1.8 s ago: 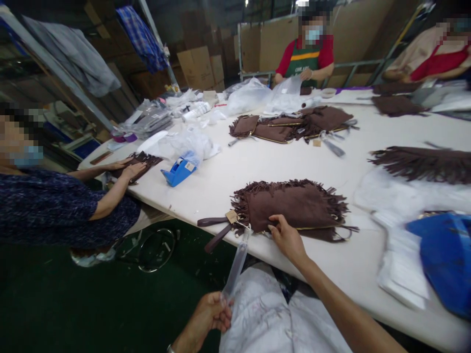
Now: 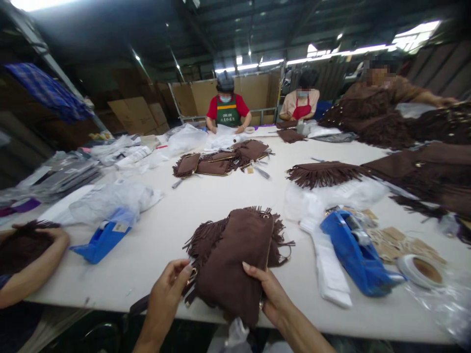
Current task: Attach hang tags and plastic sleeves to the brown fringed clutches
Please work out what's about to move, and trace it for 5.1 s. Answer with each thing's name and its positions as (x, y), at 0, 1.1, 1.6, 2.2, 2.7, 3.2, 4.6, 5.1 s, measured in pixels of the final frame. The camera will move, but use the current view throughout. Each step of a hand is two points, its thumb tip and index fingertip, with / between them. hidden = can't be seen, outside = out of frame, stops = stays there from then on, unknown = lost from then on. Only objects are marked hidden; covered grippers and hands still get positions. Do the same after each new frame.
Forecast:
brown fringed clutch: (234, 263) (145, 240) (140, 243) stops
brown fringed clutch: (274, 245) (250, 248) (242, 239) (248, 248) (230, 251) (228, 243) (238, 243) (238, 243)
short clear plastic sleeve: hidden hidden hidden hidden hidden hidden (350, 289) (289, 311)
left hand: (197, 269)/(196, 265) (131, 231)/(132, 229) (180, 257)/(189, 259) (190, 303)/(190, 291) unknown
right hand: (247, 269)/(243, 261) (238, 270)/(228, 254) (241, 257)/(232, 252) (248, 285)/(240, 266) (247, 284)/(241, 265) (361, 285)/(363, 292) (361, 304)/(363, 313) (295, 295)/(288, 291)

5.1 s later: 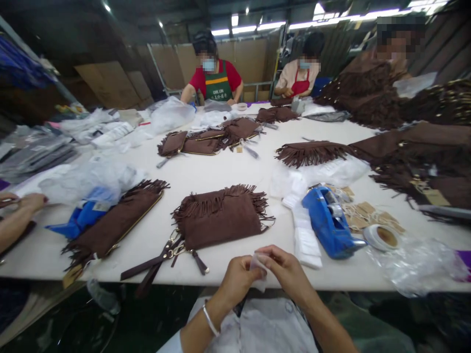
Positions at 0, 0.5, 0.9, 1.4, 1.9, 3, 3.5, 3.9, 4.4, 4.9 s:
short clear plastic sleeve: (258, 271) (210, 298) (183, 299) (182, 293) (179, 293) (179, 289) (176, 290) (183, 286) stops
left hand: (267, 273)/(266, 273) (212, 292)/(207, 299) (177, 304)/(180, 312) (174, 302)/(176, 311) (177, 301)/(178, 309) (177, 297)/(180, 303) (173, 288)/(182, 293) (181, 271)/(189, 276) (178, 288)/(180, 295) (178, 279)/(187, 284)
right hand: (264, 258)/(259, 255) (213, 278)/(223, 283) (195, 267)/(200, 262) (183, 272)/(192, 265) (174, 269)/(188, 269) (173, 266)/(187, 269) (177, 265)/(188, 270) (185, 262)/(192, 270) (185, 261)/(192, 274) (184, 264)/(192, 275)

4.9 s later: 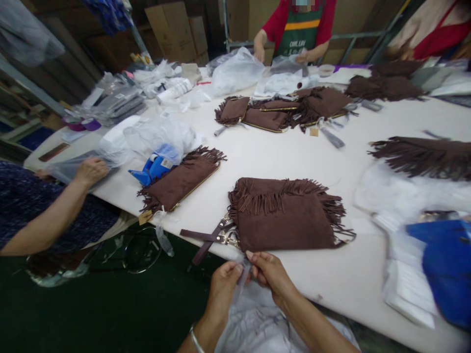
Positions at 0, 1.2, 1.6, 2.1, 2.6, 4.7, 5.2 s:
left hand: (242, 264)/(247, 270) (248, 257)/(249, 255) (250, 256)/(250, 262) (246, 255)/(247, 257) (248, 254)/(248, 259) unknown
right hand: (249, 252)/(253, 264) (258, 252)/(255, 261) (256, 255)/(254, 266) (255, 253)/(255, 263) (255, 255)/(254, 263) outside outside

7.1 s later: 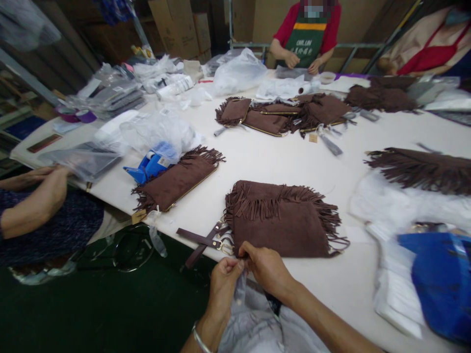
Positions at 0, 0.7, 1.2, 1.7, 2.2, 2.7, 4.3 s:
short clear plastic sleeve: (241, 284) (241, 282) (243, 282) (244, 285) (246, 290) (250, 291) (248, 299)
left hand: (244, 262)/(242, 265) (242, 262)/(240, 267) (242, 265)/(239, 265) (244, 266)/(241, 265) (246, 269)/(243, 267) (248, 270)/(246, 268) (241, 274)/(252, 282)
right hand: (251, 262)/(243, 257) (257, 266)/(247, 256) (253, 265)/(249, 265) (247, 266)/(245, 270) (249, 270)/(247, 272) (252, 271)/(246, 271) (259, 271)/(247, 254)

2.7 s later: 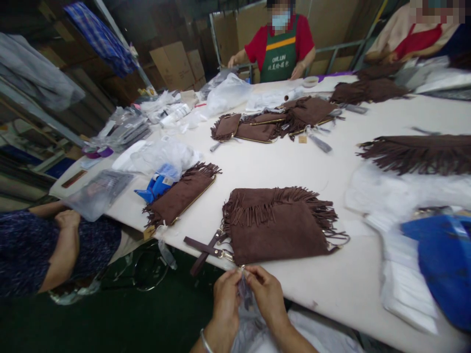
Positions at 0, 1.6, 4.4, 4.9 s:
short clear plastic sleeve: (245, 290) (245, 299) (254, 255) (254, 255)
left hand: (244, 271)/(244, 270) (239, 276)/(250, 283) unknown
right hand: (247, 271)/(242, 273) (256, 272)/(244, 257) (441, 301)/(456, 302) (393, 220)/(393, 222)

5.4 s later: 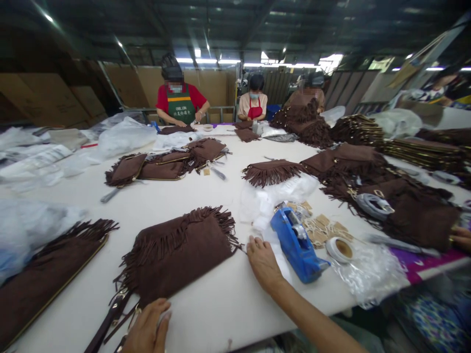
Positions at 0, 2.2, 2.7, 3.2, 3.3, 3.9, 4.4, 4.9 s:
right hand: (253, 254)/(247, 246) (208, 326)/(208, 334) outside outside outside outside outside outside

